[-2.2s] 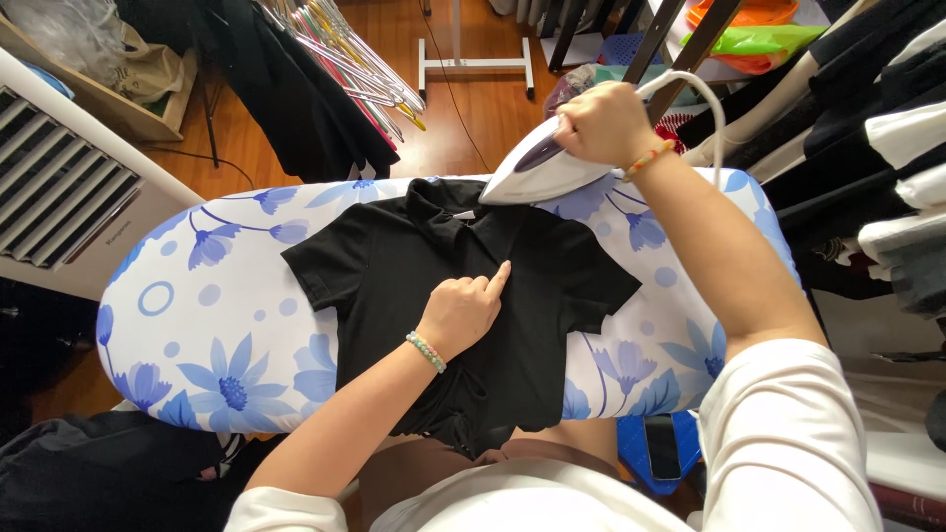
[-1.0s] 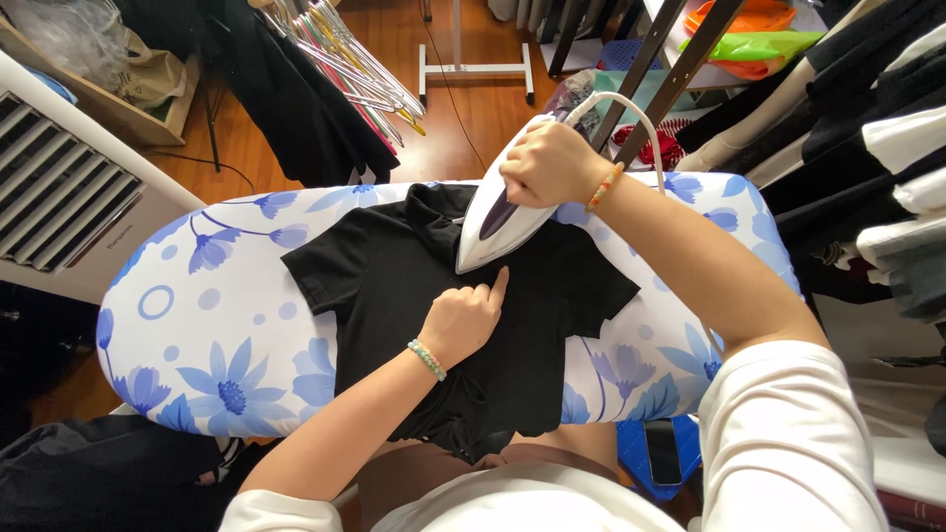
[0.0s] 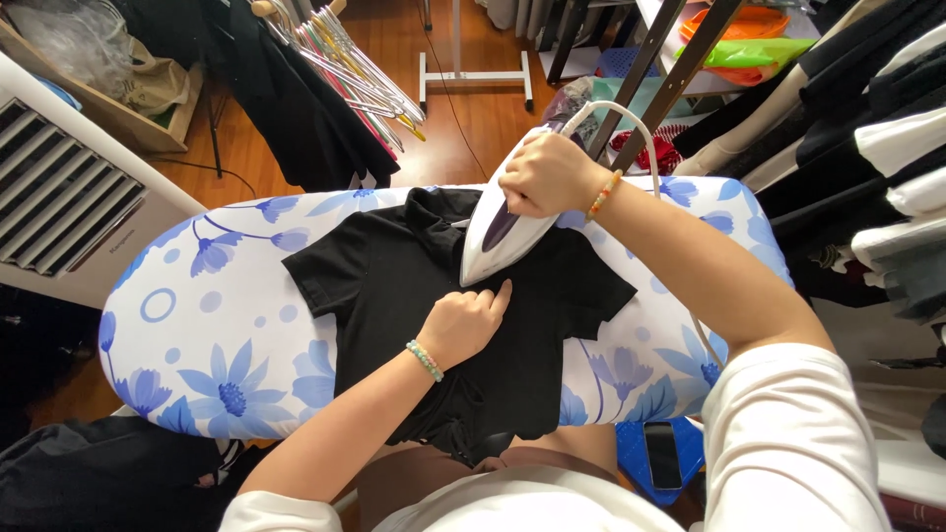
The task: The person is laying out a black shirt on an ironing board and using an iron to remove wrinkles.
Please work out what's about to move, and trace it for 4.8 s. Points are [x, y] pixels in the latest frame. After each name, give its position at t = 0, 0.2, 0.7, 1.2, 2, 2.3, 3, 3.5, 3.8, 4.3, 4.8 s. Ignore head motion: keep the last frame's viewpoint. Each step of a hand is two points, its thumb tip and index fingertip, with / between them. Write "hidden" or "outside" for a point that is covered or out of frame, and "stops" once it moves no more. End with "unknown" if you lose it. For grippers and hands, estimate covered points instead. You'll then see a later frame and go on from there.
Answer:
white and purple iron: [507, 222] [525, 192] [519, 202] [511, 215] [680, 178] [683, 269] [673, 345] [566, 385] [521, 334] [509, 367] [497, 381]
left hand: [494, 310]/[508, 286] [495, 309]/[508, 287] [495, 310]/[509, 287] [496, 312]/[511, 291] [491, 282]/[511, 270] [506, 215]/[505, 179] [486, 232]/[507, 208] [486, 217]/[468, 217] [471, 206]/[457, 213] [465, 204]/[454, 211] [463, 204]/[453, 212]
right hand: [506, 190]/[529, 189] [524, 159]/[546, 162] [516, 168]/[540, 171] [509, 179]/[530, 180] [715, 125]/[723, 179] [699, 259]/[708, 266] [690, 340]/[696, 295] [568, 375]/[553, 321] [515, 303]/[508, 268] [499, 336]/[494, 303] [492, 356]/[489, 323]

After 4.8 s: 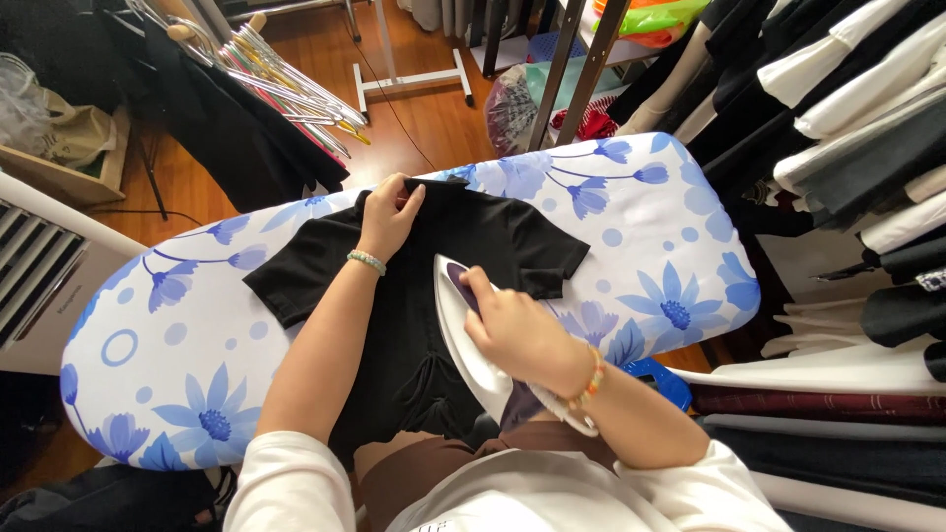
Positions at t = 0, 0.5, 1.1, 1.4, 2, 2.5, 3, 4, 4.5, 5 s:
white and purple iron: [482, 337] [487, 347] [490, 321] [485, 268] [493, 262] [498, 285] [523, 323] [514, 344] [481, 273] [496, 255]
right hand: [472, 314]/[464, 285] [477, 324]/[471, 286] [486, 296]/[486, 252] [486, 235]/[493, 199] [498, 226]/[504, 194] [502, 252]/[506, 212] [531, 305]/[528, 264] [513, 335]/[498, 298] [479, 240]/[478, 209] [498, 223]/[503, 188]

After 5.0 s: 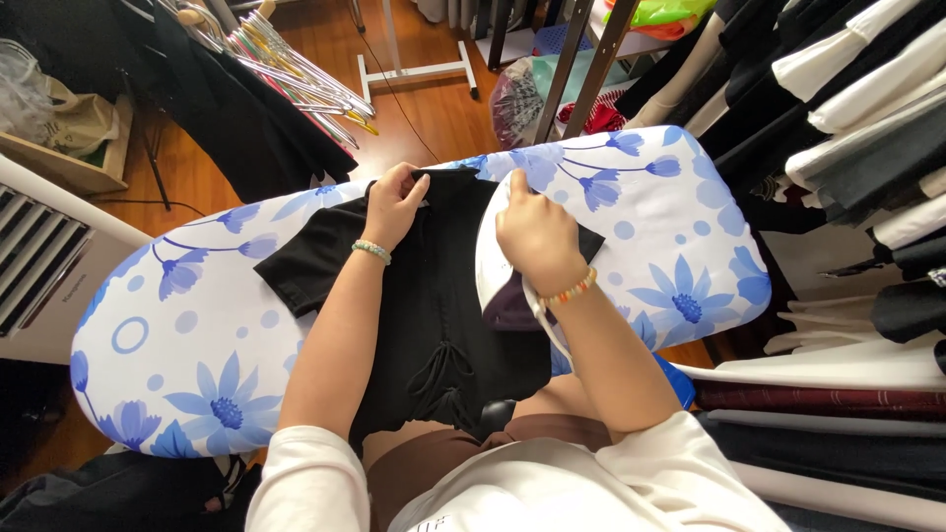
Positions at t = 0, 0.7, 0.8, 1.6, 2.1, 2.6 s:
white and purple iron: [511, 254] [522, 263] [529, 283] [662, 387] [739, 199] [668, 184]
left hand: [427, 177]/[425, 182] [430, 179]/[425, 183] [430, 180]/[425, 183] [463, 205]/[465, 211] [372, 215]/[371, 201] [302, 256]/[282, 253]
right hand: [515, 221]/[519, 185] [527, 227]/[529, 198] [535, 251]/[532, 216] [682, 390]/[668, 336] [771, 193]/[796, 206] [693, 185]/[708, 168]

